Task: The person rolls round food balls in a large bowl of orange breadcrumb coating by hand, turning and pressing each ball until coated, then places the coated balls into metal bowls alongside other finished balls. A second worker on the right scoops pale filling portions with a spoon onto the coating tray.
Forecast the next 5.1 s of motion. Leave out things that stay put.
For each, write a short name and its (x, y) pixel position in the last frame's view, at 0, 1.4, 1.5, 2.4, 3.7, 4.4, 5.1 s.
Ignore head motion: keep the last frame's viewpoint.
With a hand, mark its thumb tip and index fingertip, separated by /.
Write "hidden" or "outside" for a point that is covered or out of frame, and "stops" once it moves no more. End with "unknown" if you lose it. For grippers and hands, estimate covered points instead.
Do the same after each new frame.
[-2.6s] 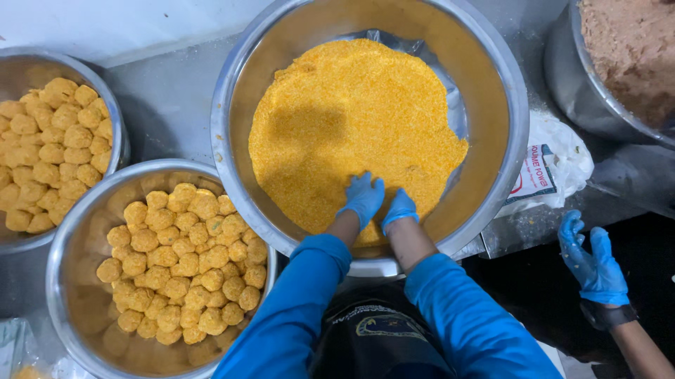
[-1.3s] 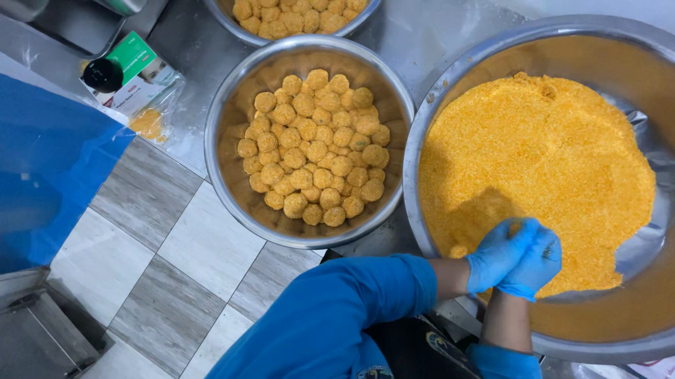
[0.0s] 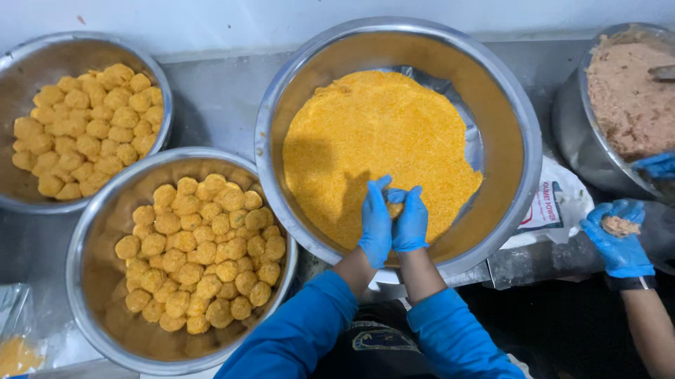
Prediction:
breadcrumb-coated food ball: (394, 208) (400, 208) (405, 212) (402, 213) (373, 207) (389, 202) (395, 200)
left hand: (378, 185)/(395, 185) (380, 188)/(405, 193) (387, 185)/(406, 195) (381, 186)/(405, 194) (352, 188)/(376, 175) (370, 189)/(391, 180) (369, 184)/(385, 180)
right hand: (421, 189)/(397, 190) (427, 197)/(407, 193) (434, 201)/(408, 197) (430, 201)/(404, 200) (382, 202)/(387, 197) (399, 184)/(387, 182) (395, 185)/(383, 187)

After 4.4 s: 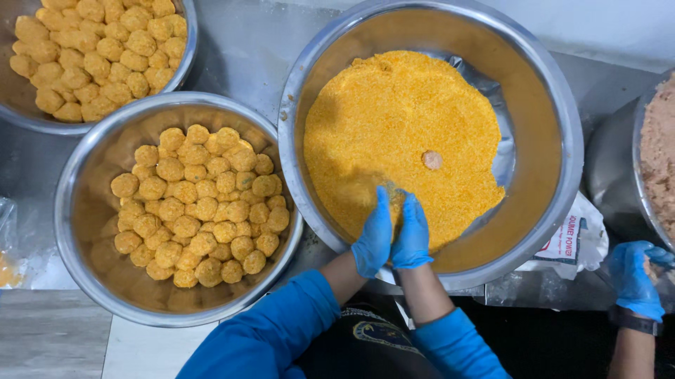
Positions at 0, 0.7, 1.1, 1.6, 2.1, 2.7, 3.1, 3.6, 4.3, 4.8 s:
breadcrumb-coated food ball: (395, 211) (403, 212) (395, 212) (401, 209) (407, 205) (403, 233) (383, 226) (373, 225) (357, 215) (328, 223)
left hand: (379, 192)/(402, 187) (380, 190)/(397, 187) (382, 193)/(395, 185) (403, 195)/(398, 184) (388, 187)/(408, 185) (391, 198)/(411, 207) (367, 186)/(390, 180) (355, 202)/(365, 187) (347, 192)/(373, 190) (318, 188)/(345, 181)
right hand: (411, 195)/(399, 189) (407, 197)/(393, 194) (415, 194)/(394, 194) (408, 200)/(399, 198) (443, 199)/(422, 188) (443, 224)/(417, 206) (395, 220)/(385, 215) (394, 203)/(373, 208) (343, 211)/(341, 200) (306, 212)/(305, 204)

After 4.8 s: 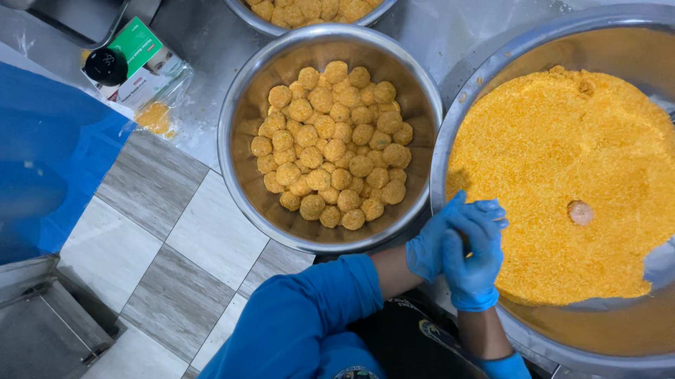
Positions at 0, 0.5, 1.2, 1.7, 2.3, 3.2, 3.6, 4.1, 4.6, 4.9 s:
breadcrumb-coated food ball: (465, 242) (453, 237) hidden hidden hidden hidden hidden hidden hidden hidden
breadcrumb-coated food ball: (580, 213) (580, 213) (580, 213) (580, 213) (559, 223) (527, 238) (551, 261) (551, 268) (556, 276) (553, 271)
left hand: (463, 199)/(497, 206) (459, 213)/(476, 216) (355, 162)/(365, 159) (518, 225)/(505, 198) (589, 223)/(579, 204) (547, 233)/(569, 247) (593, 266)/(595, 261) (591, 265)/(592, 265) (592, 273)/(593, 253) (574, 257)/(580, 259)
right hand: (461, 225)/(464, 217) (437, 225)/(439, 210) (466, 239)/(466, 229) (510, 235)/(532, 242) (604, 252)/(580, 252) (536, 261)/(558, 235) (600, 273)/(575, 254) (599, 282)/(579, 266) (618, 296)/(594, 276) (625, 310)/(612, 287)

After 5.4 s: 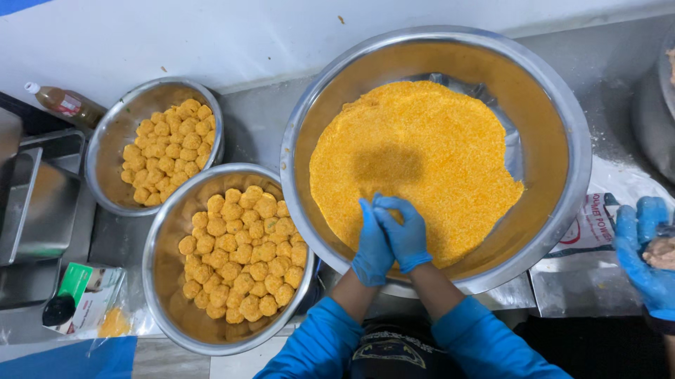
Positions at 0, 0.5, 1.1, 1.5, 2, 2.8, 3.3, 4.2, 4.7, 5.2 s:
breadcrumb-coated food ball: (393, 217) (385, 220) (375, 224) (365, 225) (381, 212) (392, 214) (385, 222) (386, 222) (371, 220) (270, 255)
left hand: (363, 203)/(389, 193) (366, 204)/(386, 196) (361, 202)/(377, 200) (347, 207)/(363, 202) (363, 202)/(386, 194) (364, 203)/(387, 196) (362, 208)/(376, 196) (360, 208)/(371, 195) (348, 206)/(363, 192) (265, 243)/(273, 239)
right hand: (380, 211)/(382, 203) (387, 206)/(381, 209) (397, 183)/(399, 183) (393, 193)/(385, 197) (390, 191)/(383, 194) (413, 196)/(387, 199) (393, 200)/(379, 209) (402, 197)/(381, 203) (370, 200)/(363, 204) (368, 197)/(362, 199)

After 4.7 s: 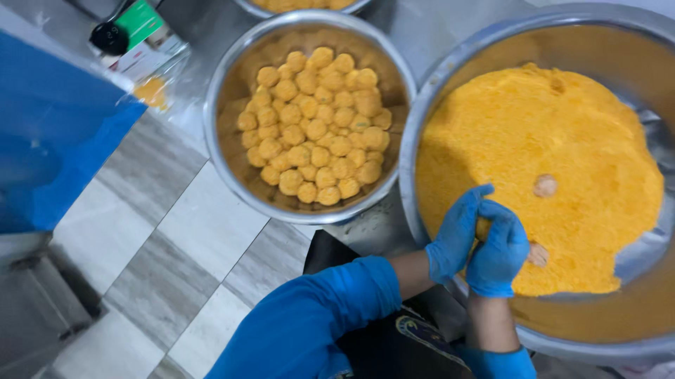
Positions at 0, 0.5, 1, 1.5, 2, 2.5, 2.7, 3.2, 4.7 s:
breadcrumb-coated food ball: (484, 228) (349, 171) hidden hidden hidden hidden hidden hidden hidden
breadcrumb-coated food ball: (537, 255) (537, 255) (537, 255) (537, 255) hidden hidden hidden (524, 227) (533, 231)
left hand: (471, 195)/(492, 192) (353, 156)/(361, 158) (401, 160)/(402, 153) (479, 219)/(467, 204) (457, 228)/(446, 212) (512, 228)/(505, 217) (492, 210)/(475, 197) (506, 203)/(517, 211) (500, 193)/(522, 209)
right hand: (509, 215)/(488, 207) (498, 204)/(485, 198) (465, 223)/(477, 207) (474, 212)/(485, 221) (490, 259)/(512, 265) (525, 238)/(530, 234) (506, 236)/(537, 230) (538, 229)/(536, 216) (525, 228)/(529, 216)

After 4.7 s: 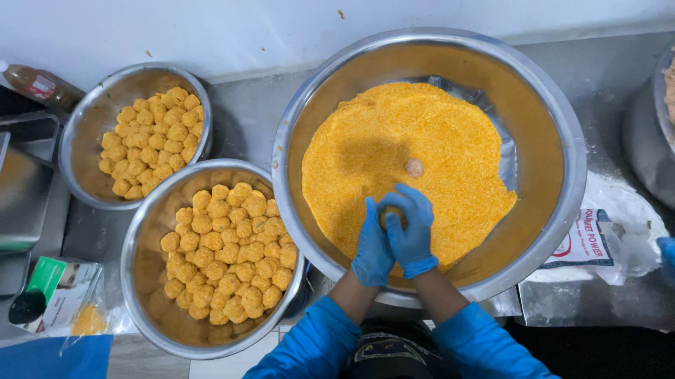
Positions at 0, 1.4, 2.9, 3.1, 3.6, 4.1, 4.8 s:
breadcrumb-coated food ball: (391, 218) (380, 224) (369, 225) (360, 227) (385, 219) (385, 222) (378, 227)
left hand: (370, 201)/(395, 199) (360, 209)/(390, 209) (357, 209)/(370, 201) (347, 217)/(365, 208) (357, 208)/(374, 199) (366, 209)/(382, 208) (350, 213)/(368, 204)
right hand: (388, 218)/(390, 206) (384, 217)/(384, 207) (393, 206)/(401, 197) (400, 230)/(412, 215) (399, 200)/(382, 202) (402, 210)/(378, 208) (392, 206)/(381, 213)

